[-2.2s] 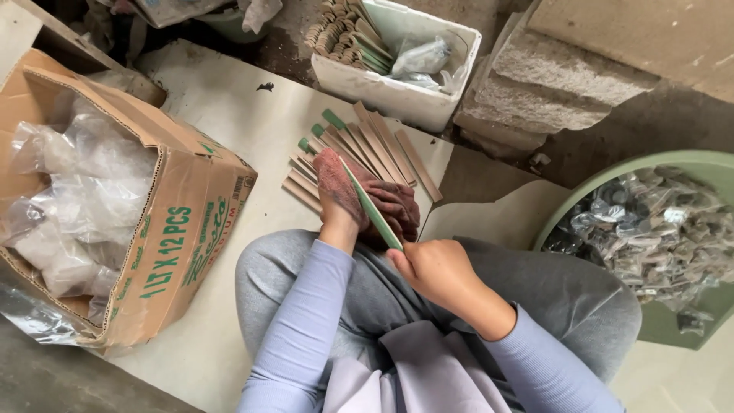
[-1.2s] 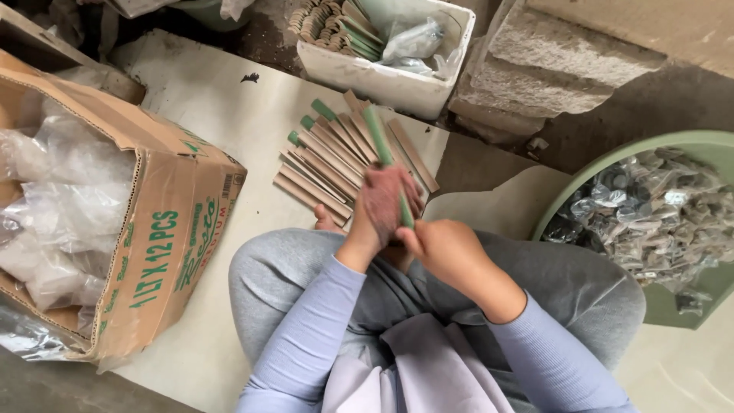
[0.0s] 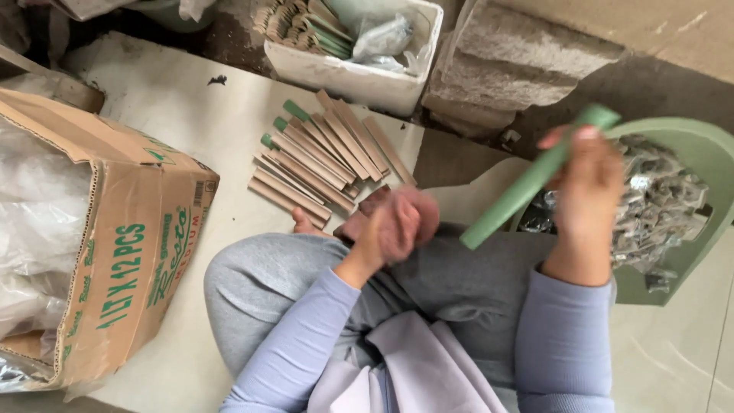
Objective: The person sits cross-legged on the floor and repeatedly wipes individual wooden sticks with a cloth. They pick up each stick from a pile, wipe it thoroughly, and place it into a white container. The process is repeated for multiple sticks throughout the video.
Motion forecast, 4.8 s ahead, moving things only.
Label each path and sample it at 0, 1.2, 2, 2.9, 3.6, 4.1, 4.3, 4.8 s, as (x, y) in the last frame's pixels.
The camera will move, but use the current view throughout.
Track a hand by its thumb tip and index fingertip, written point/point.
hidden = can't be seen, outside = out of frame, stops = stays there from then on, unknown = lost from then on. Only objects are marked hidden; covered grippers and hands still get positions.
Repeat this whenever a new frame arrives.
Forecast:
pinkish-red cloth: (401, 220) (382, 232) (396, 232) (378, 218) (362, 209) (336, 203) (374, 212) (365, 210)
flat green-and-tan stick: (533, 179) (401, 236) (403, 240) (376, 237) (365, 18) (303, 19) hidden hidden
flat green-and-tan stick: (390, 151) (390, 151) (390, 151) (390, 151) (390, 151) (390, 151) (390, 151) (387, 175)
left hand: (408, 210)/(423, 217) (396, 220)/(403, 234) (348, 235)/(359, 243) (377, 191)/(395, 202) (364, 197)/(378, 198) (327, 214)/(355, 219) (352, 229)/(376, 239) (365, 175)/(375, 187)
right hand: (590, 131)/(545, 145) (408, 181)/(397, 187) (408, 173)/(402, 190) (385, 185)/(367, 174) outside (310, 28)/(299, 13) (343, 118)/(346, 118) (375, 149)/(376, 145)

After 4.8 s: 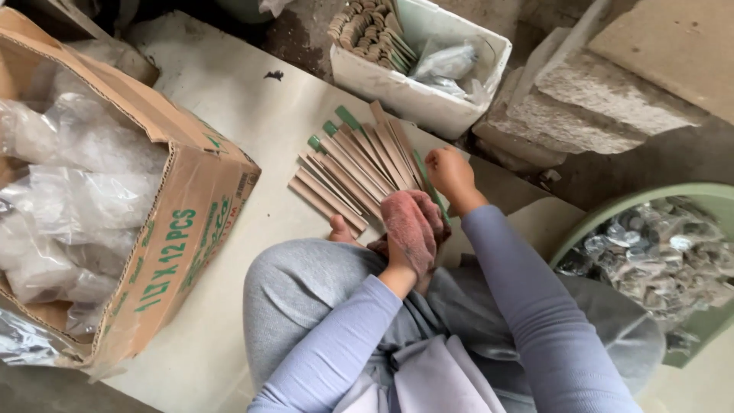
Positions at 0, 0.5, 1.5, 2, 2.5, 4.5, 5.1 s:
pinkish-red cloth: (412, 226) (410, 226) (404, 214) (438, 238) (418, 206) (457, 252) (478, 264)
flat green-and-tan stick: (432, 193) (437, 183) (421, 215) (446, 193) (424, 220) (554, 253) (493, 256)
left hand: (416, 191)/(426, 205) (412, 201)/(426, 220) (410, 180)/(419, 174) (460, 200)/(472, 205) (400, 199)/(424, 196) (468, 249)/(476, 227) (504, 278)/(503, 261)
right hand: (430, 166)/(430, 162) (430, 191)/(437, 181) (452, 245)/(450, 268) (462, 230)/(458, 251) (435, 249)/(432, 271) (629, 193)/(612, 224) (537, 194)/(529, 207)

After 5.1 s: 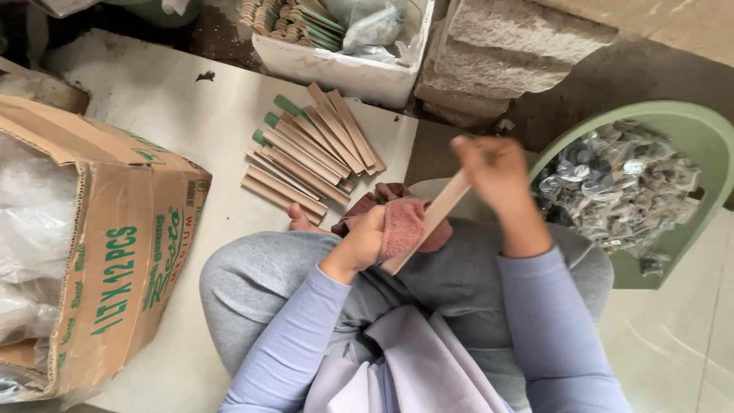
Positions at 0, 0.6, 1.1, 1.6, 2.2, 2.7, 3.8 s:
pinkish-red cloth: (404, 225) (411, 231) (421, 257) (429, 258) (398, 225) (399, 240) (334, 166)
flat green-and-tan stick: (434, 216) (419, 222) (434, 219) (453, 206) (402, 269) (408, 268) (336, 216)
left hand: (428, 234)/(428, 218) (431, 232)/(432, 221) (458, 243)/(451, 257) (464, 246)/(442, 267) (417, 208)/(422, 213) (405, 205)/(426, 238) (269, 165)/(312, 141)
right hand: (458, 145)/(455, 160) (440, 156)/(439, 164) (471, 154)/(463, 164) (489, 142)/(480, 147) (406, 185)/(410, 194) (405, 189)/(430, 208) (364, 229)/(360, 250)

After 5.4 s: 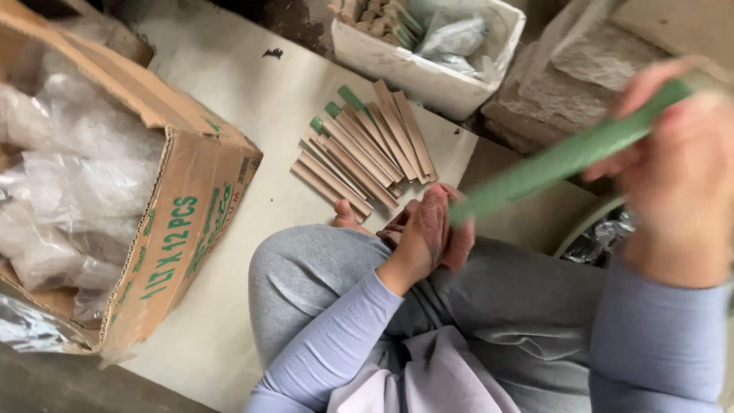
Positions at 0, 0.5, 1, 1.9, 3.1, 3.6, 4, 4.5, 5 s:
pinkish-red cloth: (438, 227) (422, 194) (427, 202) (434, 202) (432, 181) (450, 207) (508, 255) (478, 248) (495, 252)
flat green-and-tan stick: (415, 135) (415, 135) (415, 135) (468, 143) (444, 197) (443, 215) (501, 249) (523, 230) (571, 225)
left hand: (437, 192)/(463, 245) (411, 167)/(448, 215) (422, 183)/(449, 194) (456, 190)/(461, 209) (433, 167)/(437, 167) (465, 195)/(469, 214) (534, 262)/(528, 274) (486, 257)/(472, 267) (493, 255)/(486, 266)

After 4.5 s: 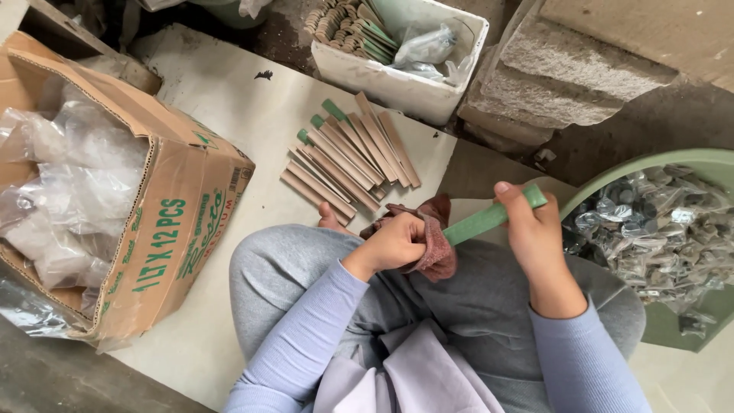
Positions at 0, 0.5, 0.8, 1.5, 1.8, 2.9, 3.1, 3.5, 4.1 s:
pinkish-red cloth: (430, 239) (444, 240) (428, 233) (428, 235) (429, 233) (399, 204) (382, 200) (388, 176) (384, 174)
flat green-and-tan stick: (479, 221) (526, 214) (541, 207) (456, 250) (474, 231) (390, 212) (385, 210) (385, 214) (385, 205)
left hand: (439, 247)/(425, 257) (443, 244)/(436, 254) (430, 224)/(440, 232) (460, 244)/(451, 270) (468, 250)/(445, 260) (377, 175)/(395, 204) (371, 169)/(385, 197) (376, 159)/(380, 166) (361, 158)/(383, 156)
right hand: (498, 187)/(494, 208) (571, 169)/(577, 194) (626, 167)/(610, 192) (497, 197)/(467, 226) (522, 176)/(488, 215) (394, 261)/(409, 265) (395, 255)/(410, 270) (397, 251)/(417, 267) (410, 230)/(400, 252)

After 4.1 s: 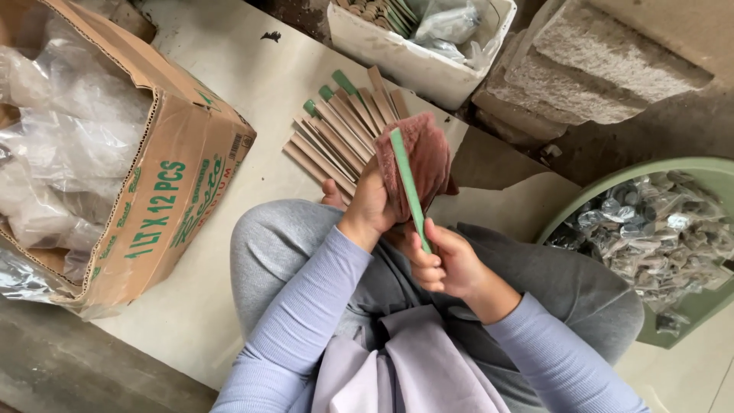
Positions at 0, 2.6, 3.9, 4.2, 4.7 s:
pinkish-red cloth: (419, 161) (397, 164) (417, 176) (432, 180) (442, 187)
flat green-and-tan stick: hidden hidden (429, 204) (441, 217) (506, 180)
left hand: (397, 141)/(419, 141) (400, 165)/(406, 196) (431, 185)/(438, 193) (429, 197)/(434, 217) (448, 206)/(442, 222)
right hand: (429, 220)/(417, 242) (401, 33)/(407, 38) (435, 186)/(452, 183) (453, 165)/(440, 169) (550, 122)/(528, 134)

